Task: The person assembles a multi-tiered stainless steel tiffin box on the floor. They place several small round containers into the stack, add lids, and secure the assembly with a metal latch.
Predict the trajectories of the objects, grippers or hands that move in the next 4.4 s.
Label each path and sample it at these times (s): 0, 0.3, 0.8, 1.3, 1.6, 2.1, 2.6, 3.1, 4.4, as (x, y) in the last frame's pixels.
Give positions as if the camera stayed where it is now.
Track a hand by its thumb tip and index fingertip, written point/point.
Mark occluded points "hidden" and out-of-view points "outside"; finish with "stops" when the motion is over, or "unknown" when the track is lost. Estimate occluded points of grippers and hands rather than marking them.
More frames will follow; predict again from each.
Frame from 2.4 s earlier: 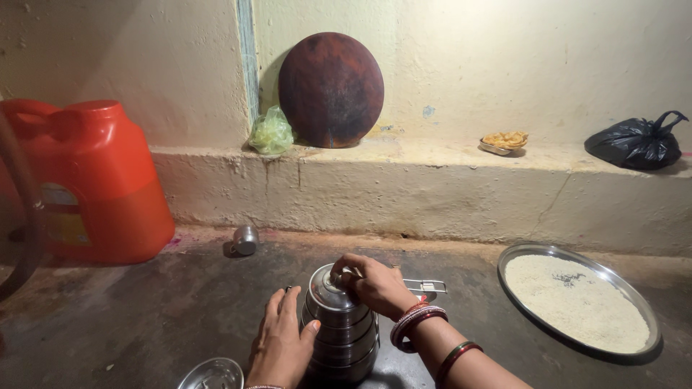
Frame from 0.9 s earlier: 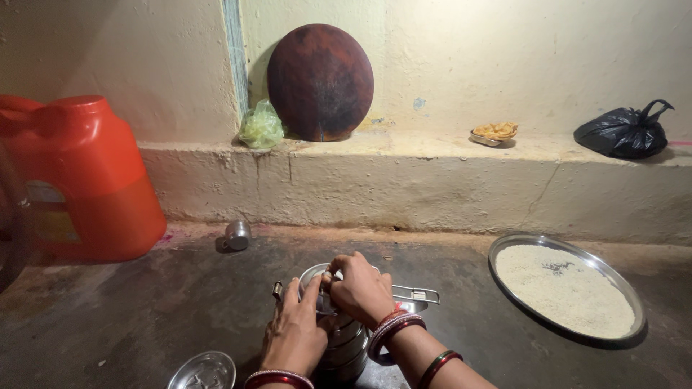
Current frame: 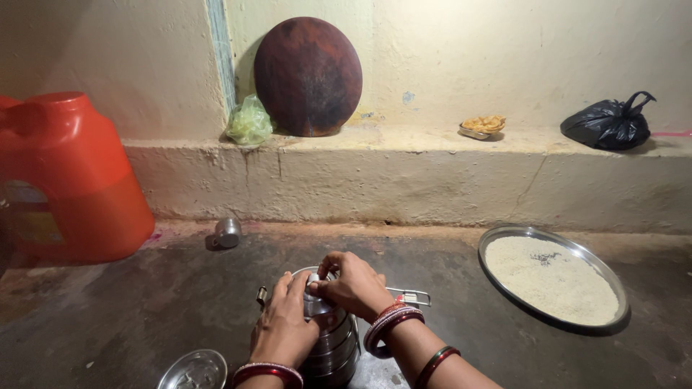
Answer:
metal tiffin latch handle: (407, 296) (407, 296) (407, 296) (376, 304) (359, 297) (355, 293) (331, 290) (284, 277) (284, 275)
left hand: (317, 320)/(306, 270) (328, 322)/(306, 268) (320, 322)/(306, 274) (326, 319)/(305, 271) (327, 319)/(304, 271) (325, 319)/(304, 270) (322, 320)/(303, 269) (311, 323)/(301, 269) (315, 301)/(304, 276)
right hand: (310, 288)/(324, 280) (306, 288)/(326, 281) (323, 286)/(326, 278) (354, 308)/(332, 274) (366, 297)/(370, 290) (377, 264)/(382, 270) (345, 252)/(343, 250) (321, 256)/(311, 234) (317, 272)/(318, 263)

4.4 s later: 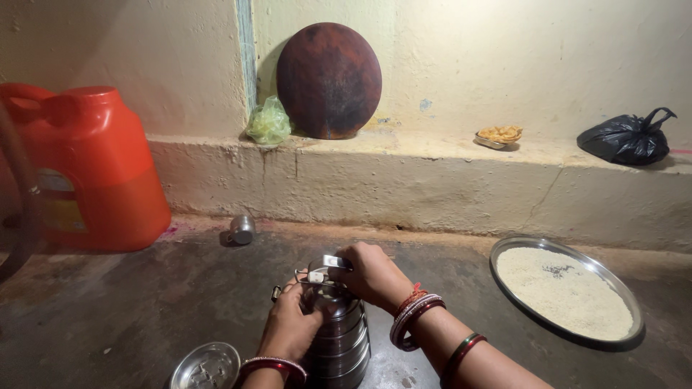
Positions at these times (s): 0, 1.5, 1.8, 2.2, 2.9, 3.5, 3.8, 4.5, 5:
metal tiffin latch handle: (327, 269) (321, 270) (320, 275) stops
left hand: (330, 303)/(319, 278) (313, 280)/(305, 278) (314, 286)/(303, 289) (314, 280)/(294, 282) (312, 281)/(285, 274) (285, 282)/(268, 294) (282, 288)/(280, 299) (269, 290)/(272, 299) (270, 289)/(270, 285)
right hand: (333, 274)/(334, 265) (337, 272)/(337, 270) (334, 273)/(336, 272) (331, 278)/(335, 273) (319, 286)/(335, 274) stops

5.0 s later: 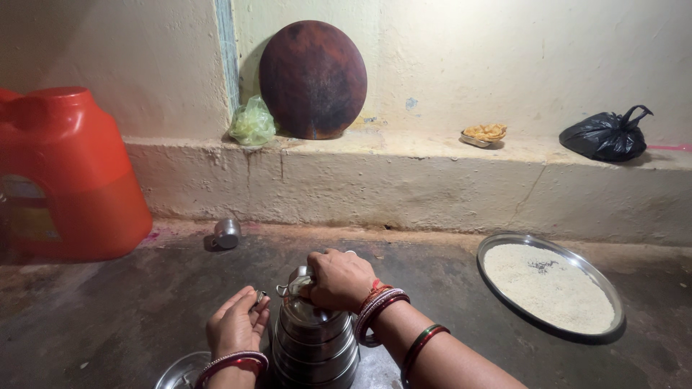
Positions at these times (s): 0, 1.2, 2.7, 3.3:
left hand: (252, 295)/(252, 290) (250, 287)/(239, 277) (268, 291)/(274, 276) (280, 288)/(278, 280)

